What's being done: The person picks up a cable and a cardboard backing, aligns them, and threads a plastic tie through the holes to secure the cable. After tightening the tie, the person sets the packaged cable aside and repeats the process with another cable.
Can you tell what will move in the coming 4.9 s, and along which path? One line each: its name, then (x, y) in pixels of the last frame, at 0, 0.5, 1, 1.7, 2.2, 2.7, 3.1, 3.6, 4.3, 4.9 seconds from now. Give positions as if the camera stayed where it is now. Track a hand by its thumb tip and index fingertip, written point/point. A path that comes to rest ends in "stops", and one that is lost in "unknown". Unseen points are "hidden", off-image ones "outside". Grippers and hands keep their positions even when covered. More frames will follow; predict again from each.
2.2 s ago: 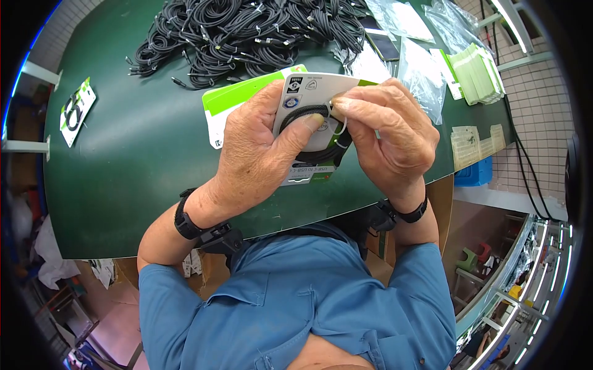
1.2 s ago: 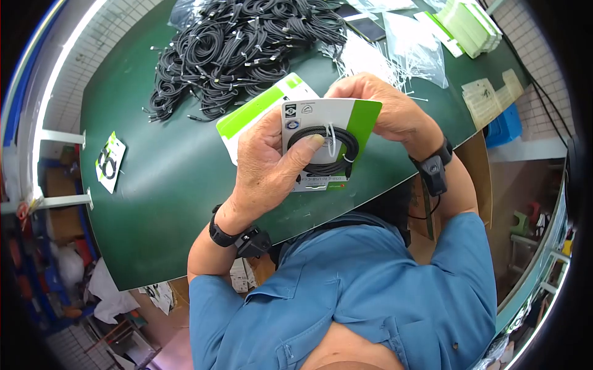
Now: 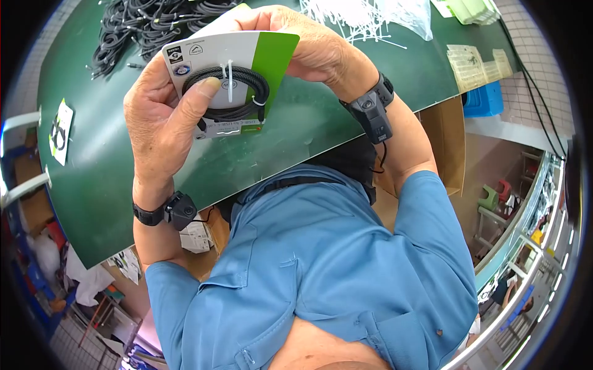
green and white cardboard backing: (230, 85) (227, 60) (216, 54) (230, 65) (245, 65) (242, 62) (229, 58) (211, 40) (221, 24) (79, 85)
coiled black USB cable: (226, 93) (208, 84) (192, 80) (221, 64) (233, 65) (233, 63) (211, 60) (199, 35) (208, 11) (59, 91)
white plastic zip tie: (230, 81) (248, 56) (224, 46) (232, 43) (238, 43) (242, 44) (234, 34) (185, 14) outside hidden
left hand: (215, 83)/(203, 42) (206, 63)/(202, 44) (191, 62)/(188, 41) (234, 45)/(221, 28) (244, 38)/(224, 26) (247, 53)/(224, 37) (216, 38)/(197, 27) (185, 13)/(172, 12) (206, 31)/(206, 16) (69, 94)/(64, 93)
right hand: (237, 55)/(216, 55) (249, 6)/(223, 13) (203, 10)/(204, 14) (230, 2)/outside outside (228, 17)/(230, 10) outside (219, 20)/(207, 11) outside (222, 1)/(217, 4)

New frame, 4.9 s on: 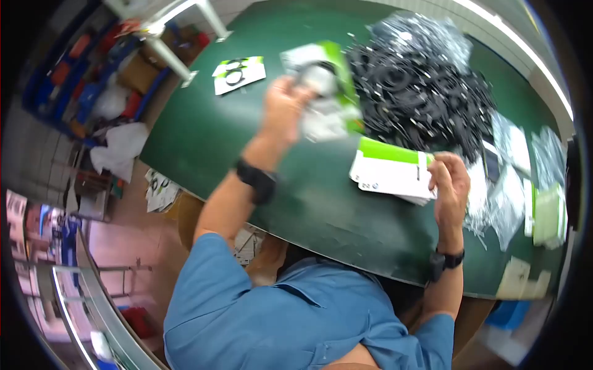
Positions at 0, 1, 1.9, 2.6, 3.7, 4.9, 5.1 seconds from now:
green and white cardboard backing: (322, 91) (230, 67) stops
coiled black USB cable: (318, 80) (226, 68) stops
coiled black USB cable: hidden (374, 69) (420, 109) (435, 166) (441, 147) (408, 176) (410, 175)
left hand: (316, 90)/(310, 80) (389, 74)/(381, 62) (421, 101)/(425, 90) (427, 189)/(435, 179) (418, 133)/(424, 122) (405, 175)/(414, 169) (408, 180)/(418, 169)
right hand: (439, 163)/(434, 158) (422, 170)/(421, 171) (431, 173)/(423, 173) (436, 189)/(427, 185) (468, 160)/(444, 150) (417, 181)/(410, 187) (421, 183)/(415, 189)

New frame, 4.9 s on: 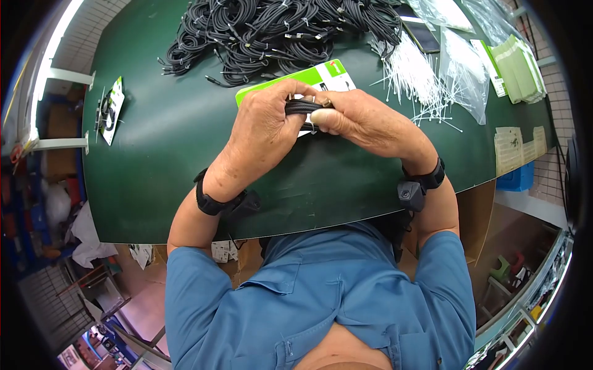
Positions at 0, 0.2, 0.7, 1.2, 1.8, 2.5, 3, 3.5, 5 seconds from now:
coiled black USB cable: (302, 108) (304, 106) (324, 66) (317, 78) (286, 88) (322, 148) (325, 124) (358, 78) (337, 143)
green and white cardboard backing: (301, 88) (301, 88) (301, 88) (301, 88) (301, 88) (301, 88) (301, 88) (312, 104) (322, 189)
left hand: (300, 108)/(308, 94) (307, 112)/(314, 90) (364, 127)/(367, 62) (339, 114)/(347, 75) (308, 130)/(312, 123) (312, 189)/(328, 181) (309, 163)/(328, 158) (299, 135)/(303, 89) (299, 197)/(302, 194)
right hand: (313, 111)/(314, 118) (318, 112)/(321, 119) (362, 60)/(357, 96) (339, 69)/(330, 52) (350, 105)/(341, 47) (346, 181)/(337, 165) (345, 160)/(340, 150) (365, 112)/(367, 102) (332, 168)/(341, 162)

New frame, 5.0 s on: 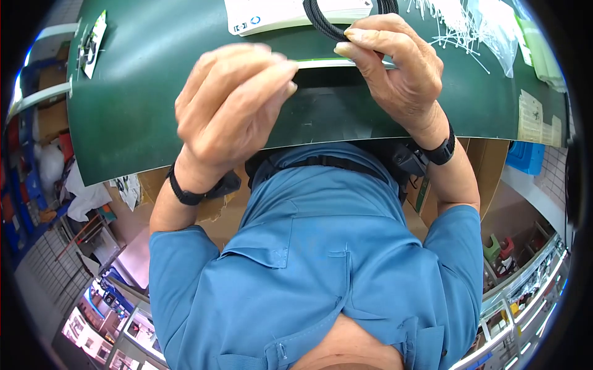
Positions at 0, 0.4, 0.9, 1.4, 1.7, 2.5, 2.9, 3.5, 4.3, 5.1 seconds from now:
coiled black USB cable: (347, 11) (341, 29) (323, 45) (311, 6) (301, 1) (295, 5) (299, 8) outside outside (305, 10)
green and white cardboard backing: (324, 63) (293, 85) (299, 61) (284, 26) (286, 11) (283, 19) (284, 22) (280, 2) outside (297, 7)
left hand: (290, 78)/(294, 64) (296, 81)/(322, 88) (305, 88)/(326, 72) (318, 46)/(336, 35) outside/(306, 5) outside/(299, 9) outside/(302, 14) (288, 5)/(289, 5) outside (291, 17)/(276, 0)
right hand: (339, 48)/(353, 32) (331, 71)/(343, 60) (345, 96)/(346, 78) (333, 53)/(337, 32) (314, 44)/(317, 22) (317, 39)/(306, 21) (316, 40)/(307, 23) (311, 34)/(299, 15) outside outside

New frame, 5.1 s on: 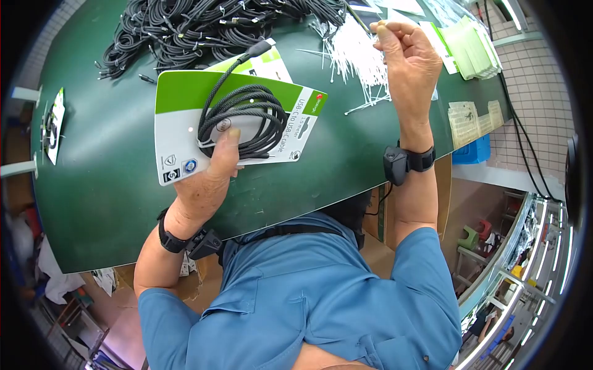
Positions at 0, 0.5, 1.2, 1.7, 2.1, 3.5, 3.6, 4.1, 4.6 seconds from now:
coiled black USB cable: (243, 121) (268, 163) (269, 166) (223, 143) (235, 151) (356, 208) (356, 206) (358, 212) (363, 237)
green and white cardboard backing: (236, 124) (254, 155) (258, 158) (214, 139) (226, 147) (294, 209) (293, 210) (291, 215) (295, 238)
white plastic zip tie: hidden (355, 35) (337, 43) (334, 80) (317, 87) (324, 83) (317, 74) (275, 96) (295, 158)
left hand: (233, 132)/(218, 113) (252, 169)/(247, 153) (265, 181)/(252, 150) (214, 160)/(207, 134) (220, 177)/(211, 146) (271, 201)/(291, 188) (270, 200)/(290, 185) (271, 204)/(289, 188) (275, 217)/(288, 208)
right hand: (375, 31)/(377, 29) (362, 25)/(367, 21) (341, 38)/(338, 33) (338, 67)/(340, 57) (315, 88)/(317, 74) (320, 89)/(310, 77) (311, 93)/(304, 85) (297, 104)/(297, 104) (276, 166)/(273, 153)

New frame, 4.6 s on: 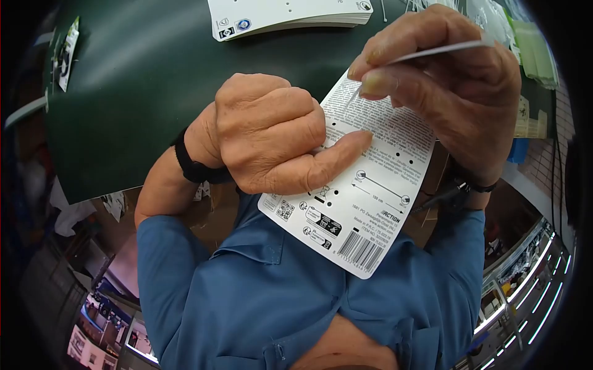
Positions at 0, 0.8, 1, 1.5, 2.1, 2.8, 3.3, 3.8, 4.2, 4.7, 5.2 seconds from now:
coiled black USB cable: (443, 196) (439, 201) (440, 201) (441, 189) outside outside outside outside outside outside outside
green and white cardboard backing: (357, 176) (349, 177) (350, 177) (349, 174) outside outside outside outside outside outside outside
white plastic zip tie: (403, 59) (392, 87) (384, 89) (377, 91) (304, 61) (326, 61) (341, 62) (358, 30) (342, 29) (354, 34) (348, 59)
left hand: (331, 142)/(361, 132) (326, 146)/(358, 133) (325, 145)/(356, 132) (326, 140)/(357, 124) outside outside outside outside outside outside outside
right hand: (373, 62)/(370, 45) (361, 102)/(369, 82) (353, 107)/(363, 91) (349, 112)/(351, 99) (417, 76)/(458, 64) (357, 16)/(367, 4) (335, 26)/(339, 20) outside outside (326, 3)/outside (317, 17)/(344, 5)

